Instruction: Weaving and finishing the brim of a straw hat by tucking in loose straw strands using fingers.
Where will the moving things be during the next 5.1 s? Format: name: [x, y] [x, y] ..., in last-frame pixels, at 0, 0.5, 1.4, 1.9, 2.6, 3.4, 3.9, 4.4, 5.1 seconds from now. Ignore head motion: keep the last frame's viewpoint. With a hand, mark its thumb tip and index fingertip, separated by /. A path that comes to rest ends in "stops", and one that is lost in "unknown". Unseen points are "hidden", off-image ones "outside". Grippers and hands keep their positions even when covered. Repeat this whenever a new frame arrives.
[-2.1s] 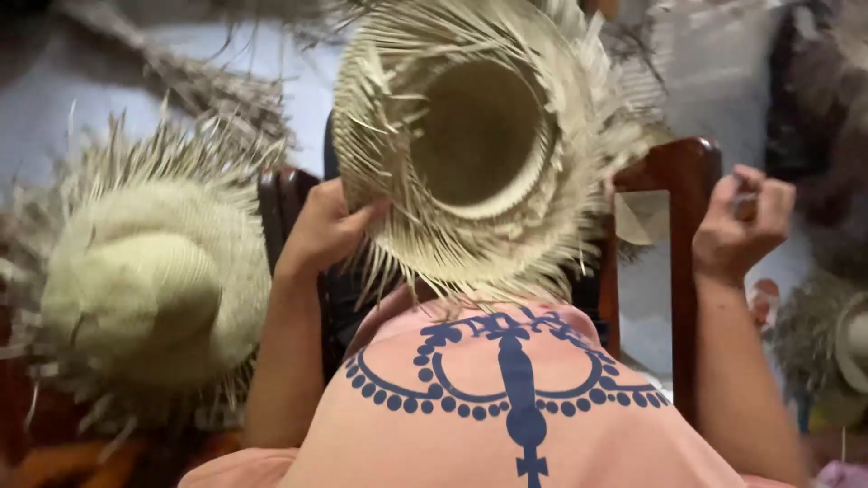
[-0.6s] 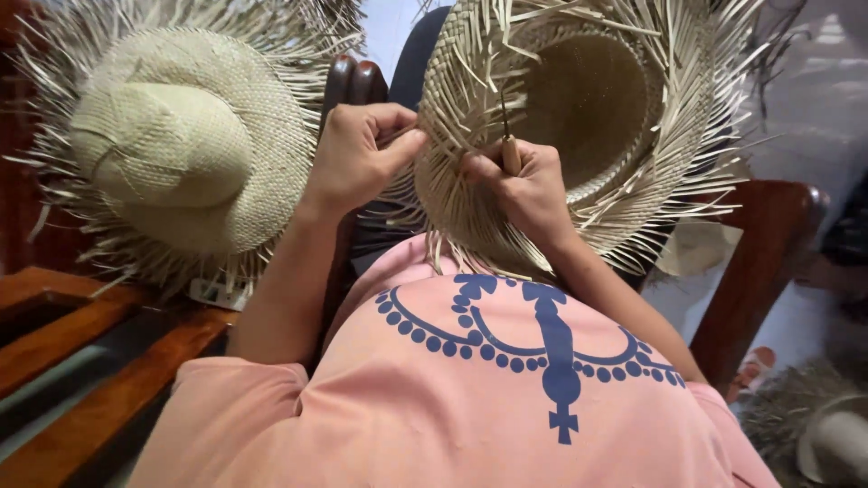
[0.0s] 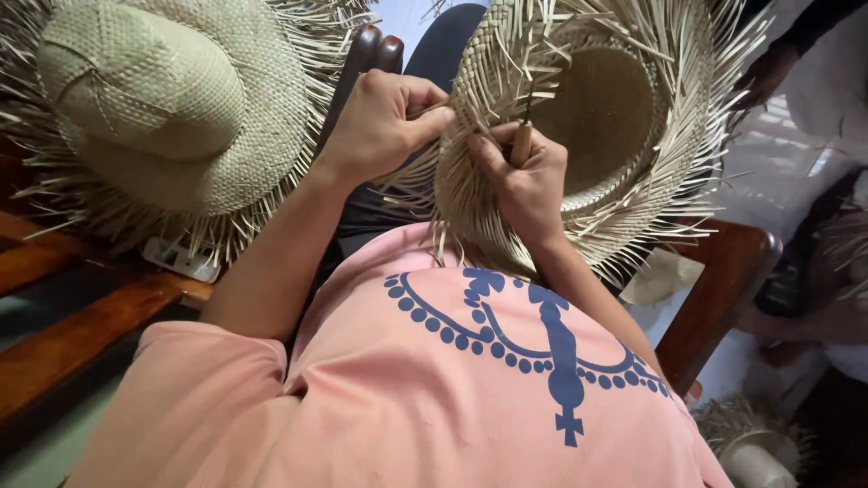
metal weaving tool with wooden handle: [523, 127] [493, 152] [490, 154] [489, 154] [490, 154] [489, 151] [489, 147] stops
left hand: [452, 114]/[448, 124] [453, 117]/[436, 136] [455, 113]/[449, 126] [458, 115]/[456, 125] [457, 114]/[458, 119] [464, 118]/[465, 125] [461, 115]/[456, 123] [464, 117]/[464, 122] [465, 110]/[465, 109]
right hand: [472, 139]/[482, 149] [503, 188]/[503, 161] [502, 184]/[502, 160] [498, 187]/[502, 160] [501, 187]/[501, 160] [498, 181]/[502, 154] [497, 175]/[499, 149] [497, 174]/[502, 157] [499, 168]/[503, 151]

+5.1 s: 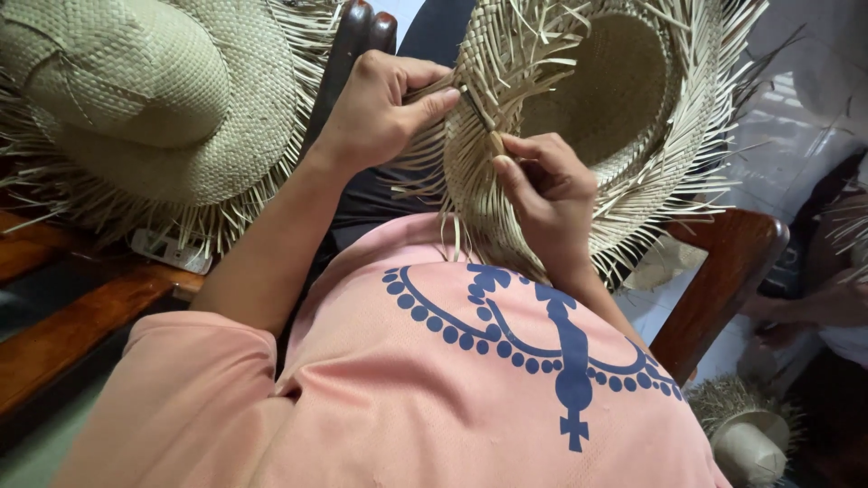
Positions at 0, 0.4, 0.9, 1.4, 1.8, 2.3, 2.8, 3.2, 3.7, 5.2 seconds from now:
woven straw hat with frayed brim: [587, 98] [591, 100] [596, 101] [606, 106] [609, 112] stops
left hand: [461, 95]/[461, 94] [458, 83]/[461, 93] [462, 95]/[459, 107] [435, 55]/[466, 79] [485, 87]/[492, 103] [456, 61]/[478, 79] [478, 57]/[487, 92] [493, 101]/[487, 102] [467, 87]/[471, 81] [467, 76]/[476, 77]

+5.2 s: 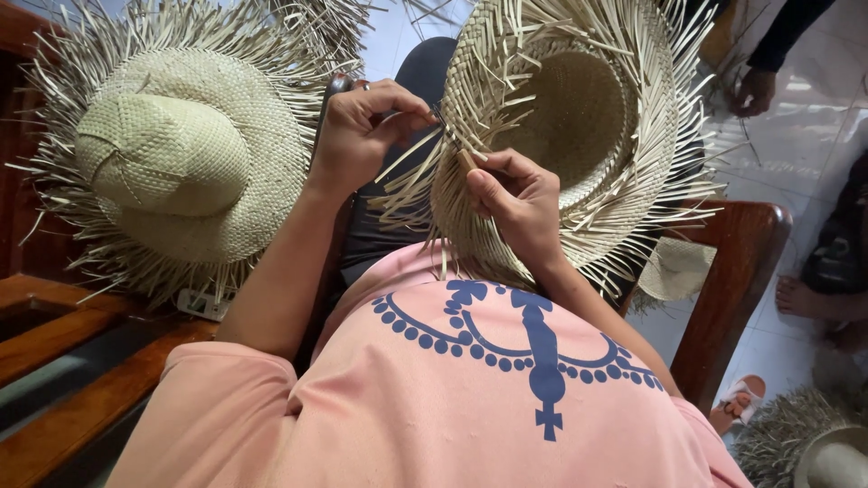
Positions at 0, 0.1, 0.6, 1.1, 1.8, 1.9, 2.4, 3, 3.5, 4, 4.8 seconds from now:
metal weaving tool with wooden handle: [462, 153] [462, 153] [462, 153] [462, 154] [452, 158] [449, 159] [446, 162] [444, 162] [453, 176] [462, 184] [464, 188]
left hand: [425, 118]/[431, 117] [424, 117]/[430, 117] [425, 118]/[431, 115] [431, 118]/[434, 117] [423, 105]/[424, 108] [416, 107]/[416, 111] [384, 114]/[395, 138] [420, 142]/[426, 148] [411, 133]/[422, 132] [418, 136]/[421, 127] [420, 133]/[421, 123]
right hand: [472, 175]/[475, 172] [472, 175]/[475, 172] [472, 175]/[475, 172] [471, 175]/[474, 172] [460, 184]/[470, 169] [459, 188]/[466, 168] [455, 186]/[465, 169] [467, 190]/[451, 166] [480, 207]/[459, 178] [487, 220]/[469, 187] [490, 221]/[472, 190]

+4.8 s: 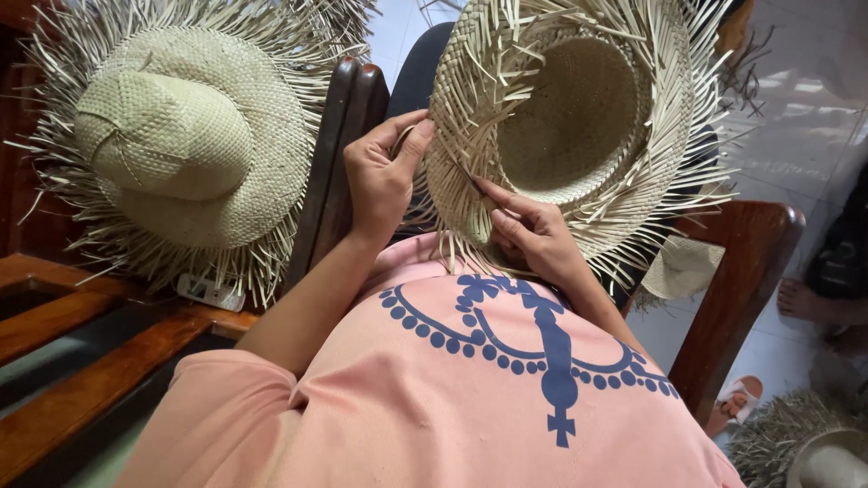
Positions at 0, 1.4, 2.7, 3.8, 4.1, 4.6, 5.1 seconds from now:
metal weaving tool with wooden handle: [472, 180] [495, 138] [469, 153] [473, 150] stops
left hand: [429, 121]/[430, 112] [424, 123]/[442, 124] [427, 133]/[442, 125] [434, 124]/[450, 119] stops
right hand: [498, 214]/[481, 182] [458, 153]/[483, 176] [488, 185]/[472, 159] [494, 183]/[476, 156] [494, 183]/[479, 156] [487, 181]/[485, 156] [482, 172]/[483, 154]

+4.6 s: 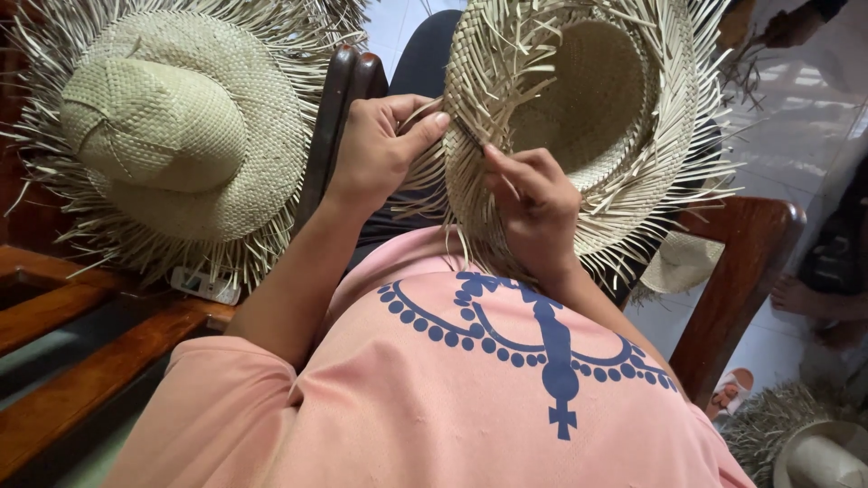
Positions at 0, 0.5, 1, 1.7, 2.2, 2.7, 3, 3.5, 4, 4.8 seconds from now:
left hand: [443, 117]/[454, 113] [442, 115]/[453, 114] [443, 115]/[454, 113] [445, 112]/[461, 110] [439, 109]/[455, 117] [445, 108]/[458, 117] [446, 117]/[458, 122] [451, 128]/[462, 131] [452, 119]/[451, 121] [465, 121]/[467, 118]
right hand: [491, 174]/[490, 149] [486, 166]/[488, 147] [481, 169]/[482, 144] [491, 169]/[487, 148] [484, 167]/[486, 146] [485, 169]/[490, 145] [484, 157]/[493, 141] [488, 161]/[497, 150] [479, 159]/[500, 147] [476, 161]/[493, 140]

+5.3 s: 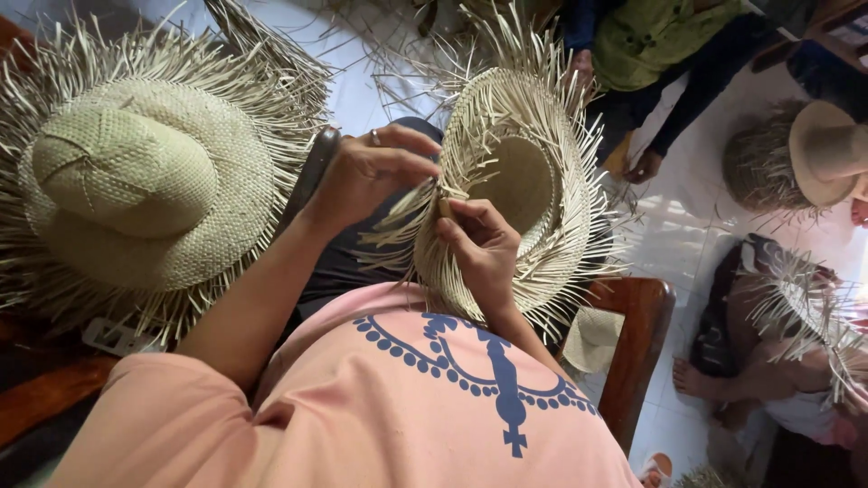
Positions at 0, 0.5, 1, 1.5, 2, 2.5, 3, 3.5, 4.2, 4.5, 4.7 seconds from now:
metal weaving tool with wooden handle: [443, 202] [448, 201] [448, 204] [445, 207] [443, 206] [438, 209] [426, 215] [422, 217] [425, 211] [433, 228] [439, 234]
left hand: [430, 176]/[443, 174] [422, 166]/[422, 160] [422, 168]/[425, 165] [422, 171]/[424, 166] [426, 167]/[430, 150] [426, 166]/[423, 166] [415, 179]/[396, 176] [397, 187]/[382, 202] [408, 189]/[414, 190] [405, 182]/[413, 182] [401, 185]/[411, 182]
right hand: [439, 221]/[451, 206] [446, 221]/[457, 205] [446, 221]/[456, 208] [444, 225]/[453, 209] [443, 223]/[453, 207] [442, 226]/[443, 208] [430, 242]/[418, 197] [425, 244]/[421, 210] [444, 249]/[433, 217] [450, 258]/[440, 232] [458, 262]/[447, 237]

